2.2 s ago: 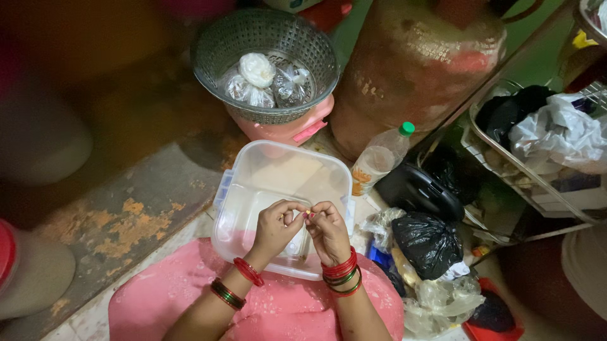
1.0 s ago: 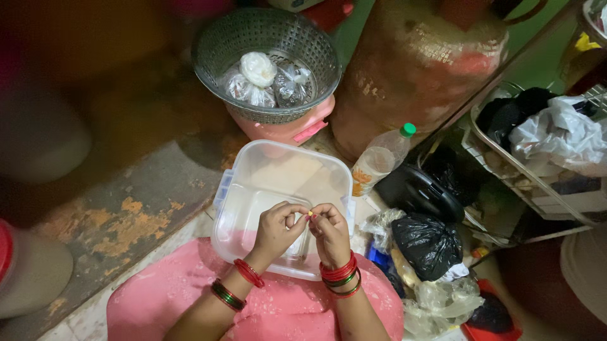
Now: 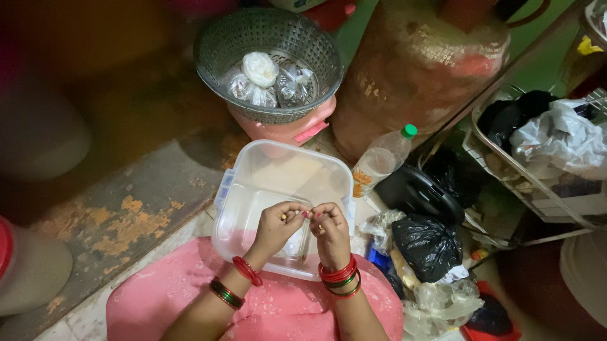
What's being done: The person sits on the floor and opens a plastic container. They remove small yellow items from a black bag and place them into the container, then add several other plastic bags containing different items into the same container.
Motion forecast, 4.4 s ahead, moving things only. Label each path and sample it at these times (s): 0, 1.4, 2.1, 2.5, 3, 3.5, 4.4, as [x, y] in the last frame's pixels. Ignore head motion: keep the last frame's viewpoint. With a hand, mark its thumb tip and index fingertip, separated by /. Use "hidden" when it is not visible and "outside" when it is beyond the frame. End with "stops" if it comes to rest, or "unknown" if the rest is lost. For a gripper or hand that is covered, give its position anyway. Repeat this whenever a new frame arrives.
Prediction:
handful of small yellow pieces: [309, 213] [307, 214] [311, 213] [307, 212] [314, 225] [314, 226] [313, 220]
right hand: [318, 215]/[318, 212] [312, 219]/[317, 214] [312, 216]/[316, 213] [314, 215]/[315, 209] [342, 202]/[313, 199] [339, 202]/[313, 198] [325, 208]/[312, 202]

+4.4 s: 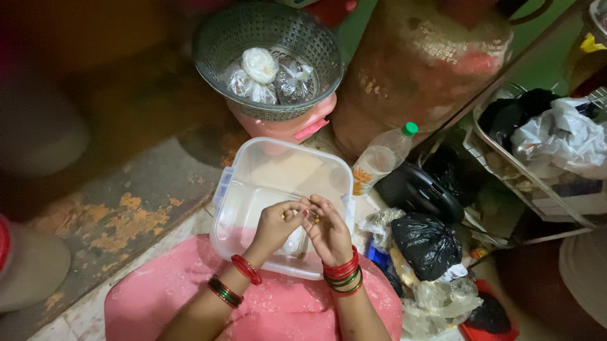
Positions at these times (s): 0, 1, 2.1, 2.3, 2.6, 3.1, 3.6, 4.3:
clear plastic container with blue latches: [283, 207] [283, 207] [283, 207] [283, 207] [283, 207] [283, 207] [268, 215] [258, 234]
handful of small yellow pieces: [314, 217] [312, 216] [308, 211] [316, 216] [322, 220] [323, 220] [310, 225] [295, 240]
left hand: [304, 216]/[306, 208] [307, 220]/[311, 213] [300, 211]/[308, 212] [289, 204]/[296, 204] [283, 201]/[288, 206] [305, 182]/[302, 188] [283, 221]/[276, 221] [247, 237]/[247, 236]
right hand: [325, 205]/[313, 199] [313, 217]/[319, 211] [312, 211]/[318, 206] [324, 207]/[323, 205] [338, 208]/[329, 204] [347, 209]/[329, 204] [330, 215]/[315, 209] [313, 229]/[302, 222]

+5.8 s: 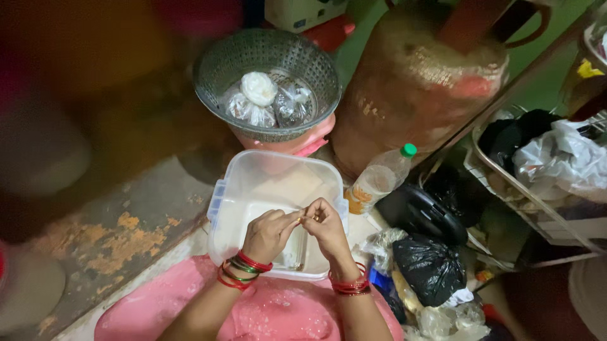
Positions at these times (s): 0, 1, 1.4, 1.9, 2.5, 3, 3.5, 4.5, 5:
right hand: [303, 219]/[311, 217] [297, 223]/[293, 215] [298, 223]/[296, 217] [298, 225]/[294, 218] [297, 224]/[299, 216] [299, 222]/[298, 216] [300, 223]/[304, 215] [310, 221]/[312, 212] [309, 220]/[311, 211]

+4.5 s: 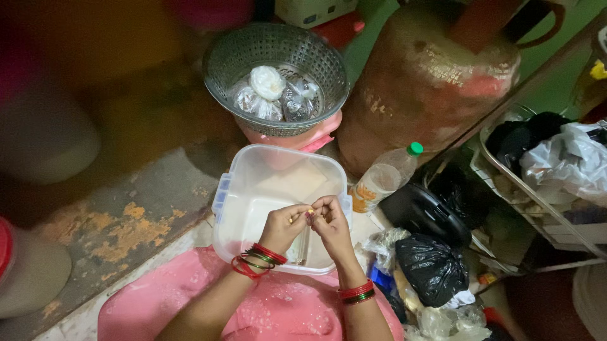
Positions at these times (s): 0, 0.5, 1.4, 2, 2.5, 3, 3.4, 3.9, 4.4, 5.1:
handful of small yellow pieces: [310, 211] [308, 209] [307, 209] [318, 206] [304, 210] [290, 223] [292, 224] [318, 218] [311, 218] [306, 212]
left hand: [305, 215]/[311, 208] [300, 211]/[311, 210] [297, 216]/[310, 208] [295, 207]/[302, 212] [297, 207]/[305, 213] [294, 208]/[305, 210] [286, 208]/[307, 207] [295, 209]/[300, 212] [309, 222]/[309, 215] [299, 211]/[302, 217]
right hand: [314, 215]/[316, 206] [313, 214]/[315, 205] [314, 210]/[313, 203] [321, 206]/[319, 201] [309, 211]/[311, 206] [312, 209]/[312, 207] [332, 200]/[325, 200] [351, 197]/[320, 195] [339, 199]/[309, 195] [305, 215]/[306, 209]

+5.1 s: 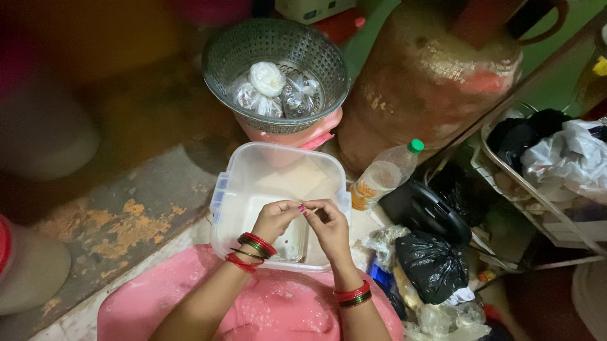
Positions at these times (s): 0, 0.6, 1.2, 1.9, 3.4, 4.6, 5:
left hand: [299, 209]/[301, 215] [301, 211]/[301, 213] [303, 211]/[305, 211] [303, 213]/[307, 213] [303, 211]/[312, 206] [304, 215]/[303, 209] [304, 215]/[303, 211]

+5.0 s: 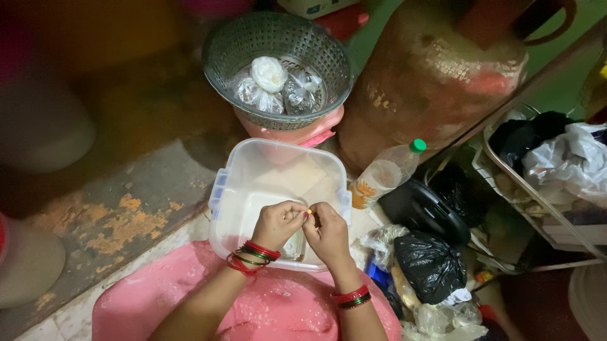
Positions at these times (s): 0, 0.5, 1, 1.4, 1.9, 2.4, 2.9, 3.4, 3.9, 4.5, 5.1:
clear plastic container with blue latches: [279, 204] [279, 204] [279, 204] [279, 204] [279, 204] [279, 204] [279, 204] [272, 231] [267, 232] [266, 238] [271, 240]
handful of small yellow pieces: [309, 211] [308, 214] [318, 211] [317, 213] [308, 216] [309, 217] [292, 207] hidden hidden hidden hidden
left hand: [305, 214]/[304, 209] [303, 215]/[304, 211] [303, 212]/[304, 207] [303, 214]/[302, 207] [303, 217]/[304, 211] [306, 223]/[305, 216] [292, 208]/[295, 214] [269, 230]/[273, 238] [273, 256]/[270, 253] [264, 258]/[263, 258] [298, 233]/[294, 236]
right hand: [306, 214]/[310, 213] [308, 215]/[310, 213] [345, 195]/[325, 192] [351, 195]/[323, 190] [332, 200]/[310, 195] [314, 214]/[312, 210] [313, 214]/[310, 208] [332, 206]/[345, 189] [336, 208]/[340, 191] [331, 213]/[336, 195] [335, 211]/[340, 196]

